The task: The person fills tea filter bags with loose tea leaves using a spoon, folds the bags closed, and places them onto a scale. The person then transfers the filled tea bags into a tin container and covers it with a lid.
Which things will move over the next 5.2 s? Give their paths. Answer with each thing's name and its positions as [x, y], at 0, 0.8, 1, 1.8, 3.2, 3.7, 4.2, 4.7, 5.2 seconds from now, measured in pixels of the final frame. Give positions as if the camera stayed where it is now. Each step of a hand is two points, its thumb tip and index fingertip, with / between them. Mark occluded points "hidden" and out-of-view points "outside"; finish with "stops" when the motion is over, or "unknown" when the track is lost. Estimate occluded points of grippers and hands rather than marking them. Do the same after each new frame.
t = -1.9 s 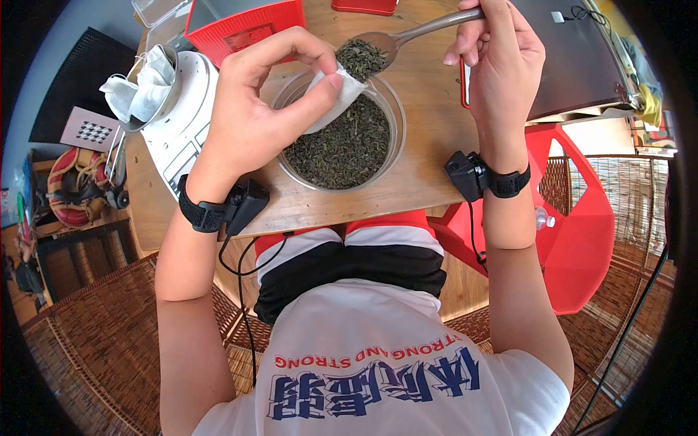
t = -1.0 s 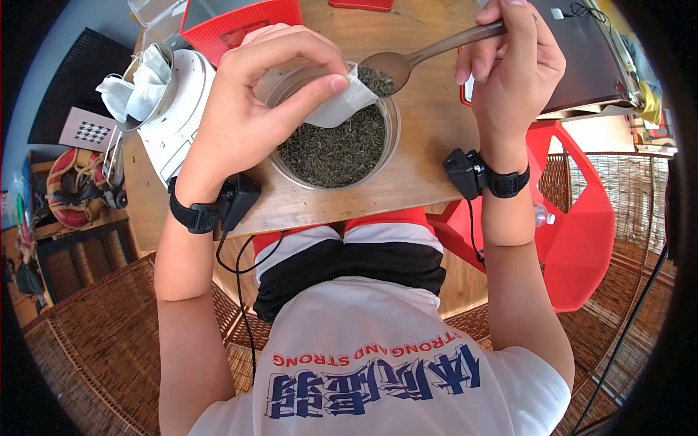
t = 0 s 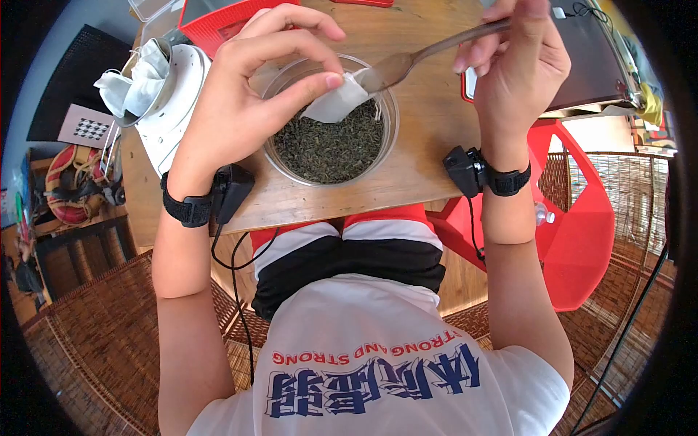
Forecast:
translucent brown plastic spoon: [420, 56] [371, 92] [369, 98] [406, 38] [364, 100] [386, 63] [408, 33] [408, 40] [420, 23]
white drawstring tea filter bag: [337, 101] [342, 83] [343, 89] [347, 98] [346, 90] [336, 90] [347, 94] [345, 85] [340, 78]
left hand: [330, 81]/[332, 70] [330, 69]/[327, 60] [331, 76]/[328, 66] [322, 83]/[321, 77] [327, 74]/[329, 65] [324, 75]/[329, 67] [325, 75]/[327, 68] [324, 67]/[326, 63] [317, 60]/[320, 55]
right hand: [547, 3]/[493, 19] [377, 15]/[382, 55] [368, 25]/[371, 63] outside/[468, 5] [371, 21]/[373, 64] outside/[420, 18] outside/[468, 1] outside/[481, 14] [550, 1]/[494, 8]

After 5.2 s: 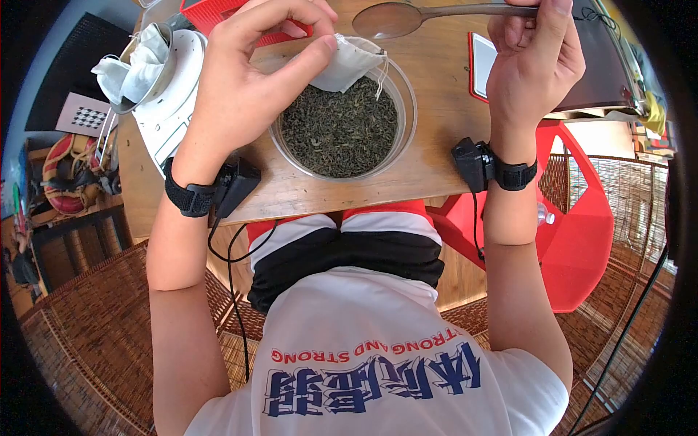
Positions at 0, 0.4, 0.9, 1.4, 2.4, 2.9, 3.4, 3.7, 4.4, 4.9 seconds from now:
translucent brown plastic spoon: [434, 12] [441, 10] [376, 93] stops
white drawstring tea filter bag: [348, 64] [346, 57] [331, 48] [341, 57] [332, 75] [334, 83] [142, 2] [132, 36] [145, 45] [145, 45]
left hand: [325, 45]/[327, 39] [322, 38]/[324, 31] [294, 14]/[295, 3] [304, 24]/[305, 15] [337, 64]/[344, 48] [329, 46]/[335, 36] outside [105, 17]/[110, 12] [230, 22]/outside outside
right hand: [570, 2]/[512, 3] [565, 7]/[517, 12] [408, 25]/[400, 33] [387, 59]/[390, 41] [410, 36]/[410, 35] outside outside outside outside outside

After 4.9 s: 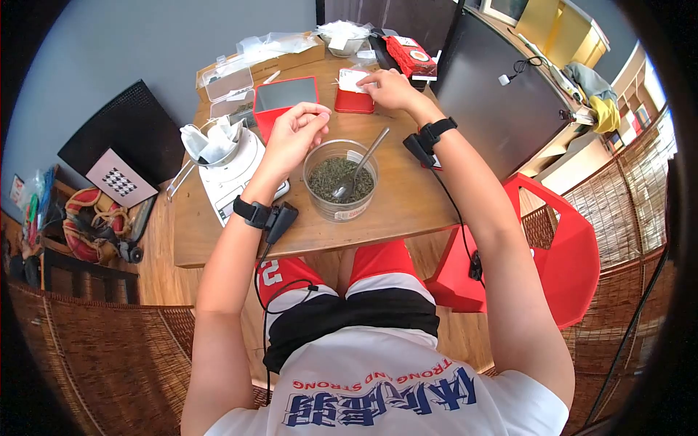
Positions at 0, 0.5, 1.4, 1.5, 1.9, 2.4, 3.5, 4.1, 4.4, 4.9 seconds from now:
white drawstring tea filter bag: hidden [360, 79] [364, 86] [350, 111] [342, 148] [330, 150] [329, 157] [325, 156] [333, 155] [328, 145]
left hand: [325, 115]/[330, 113] [317, 118]/[320, 116] [318, 122]/[319, 108] [324, 126]/[322, 106] [326, 135]/[327, 123] [324, 143]/[331, 131] [329, 144]/[330, 136] [324, 143]/[329, 136] [324, 138]/[328, 127] [339, 154]/[340, 134]
right hand: [366, 88]/[359, 86] [371, 81]/[366, 78] [368, 86]/[353, 79] [355, 107]/[343, 97] [343, 134]/[342, 122] [343, 138]/[343, 122] [341, 144]/[349, 135] [344, 150]/[342, 140] [349, 145]/[345, 137] [347, 141]/[341, 132]

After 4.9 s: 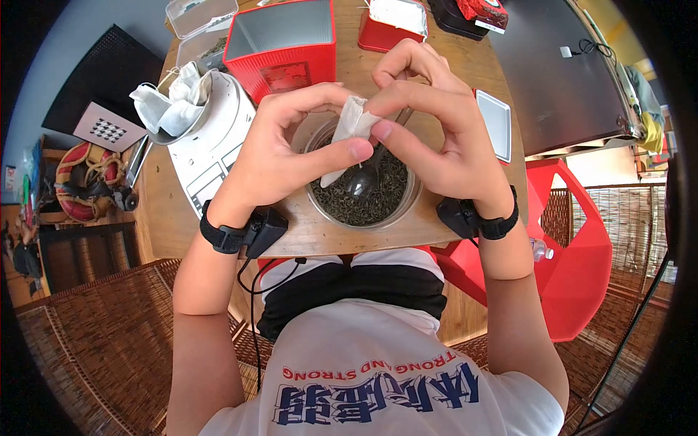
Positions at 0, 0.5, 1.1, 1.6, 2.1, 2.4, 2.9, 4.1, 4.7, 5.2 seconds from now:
translucent brown plastic spoon: [373, 161] [373, 161] [379, 152] [381, 126] [382, 149] [374, 149] [418, 96] [415, 86] [420, 95] [412, 101]
white drawstring tea filter bag: [349, 133] [342, 108] [332, 103] [336, 103] [340, 104] [331, 102] [351, 119] [351, 130] stops
left hand: [367, 151]/[371, 111] [360, 110]/[373, 97] [334, 88]/[365, 93] [343, 96]/[367, 100] [349, 102]/[365, 109] [341, 97]/[362, 102] [366, 119]/[378, 107] [345, 143]/[369, 113] [341, 140]/[372, 114] [351, 148]/[377, 114]
right hand: [384, 131]/[375, 115] [412, 57]/[409, 45] [388, 101]/[386, 121] [398, 87]/[388, 101] [380, 86]/[380, 119] [379, 74]/[375, 105] [445, 38]/[432, 57] [474, 24]/[451, 46] [509, 42]/[478, 52] [499, 41]/[466, 53]

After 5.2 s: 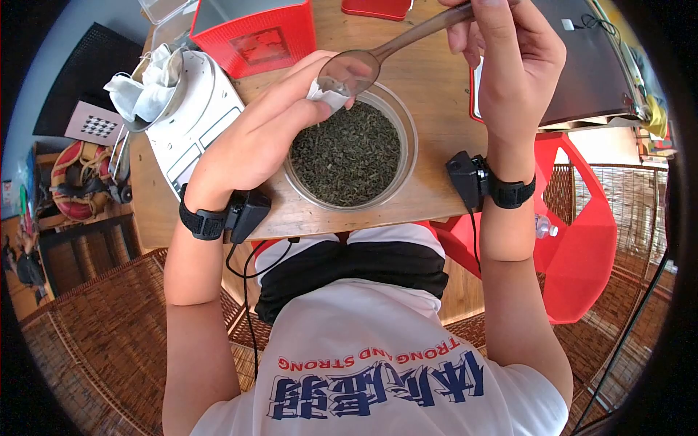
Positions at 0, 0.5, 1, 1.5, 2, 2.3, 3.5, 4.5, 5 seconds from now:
translucent brown plastic spoon: [390, 47] [390, 81] [372, 112] [393, 62] [397, 44] [399, 45] [392, 52] [396, 76] [379, 72]
left hand: [328, 113]/[360, 75] [325, 111]/[341, 103] [323, 113]/[342, 101] [320, 116]/[355, 88] [311, 112]/[344, 70] [311, 113]/[342, 74] [320, 113]/[354, 76] [321, 111]/[351, 95] [317, 105]/[355, 81]
right hand: outside [396, 29]/[401, 54] [360, 40]/[365, 77] outside/[417, 16] outside/[447, 0] outside/[462, 1] outside/[455, 8] outside/[414, 22] [394, 12]/[391, 34]

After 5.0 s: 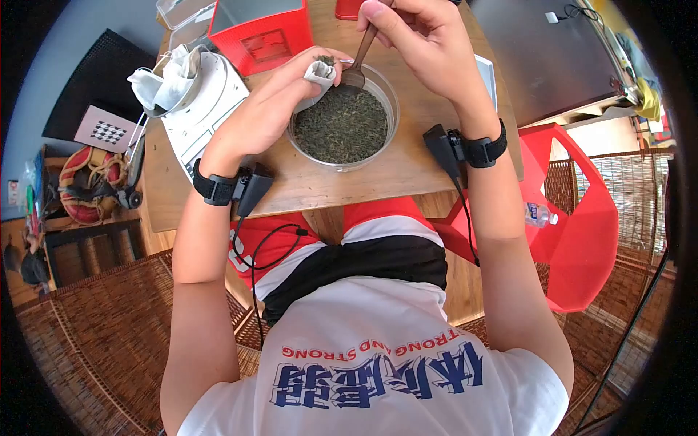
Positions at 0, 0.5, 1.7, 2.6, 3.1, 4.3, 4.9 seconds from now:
translucent brown plastic spoon: [361, 54] [358, 87] [382, 41] [374, 46] [372, 43] [360, 63] [365, 84]
left hand: [314, 87]/[345, 68] [318, 86]/[340, 77] [315, 97]/[331, 54] [314, 96]/[342, 62] [314, 94]/[344, 62] [325, 99]/[333, 94] [319, 103]/[329, 95]
right hand: [368, 8]/[369, 26] [346, 30]/[349, 57] outside [459, 4]/[420, 8] outside/[413, 3] [371, 20]/[371, 37] [366, 18]/[362, 48]

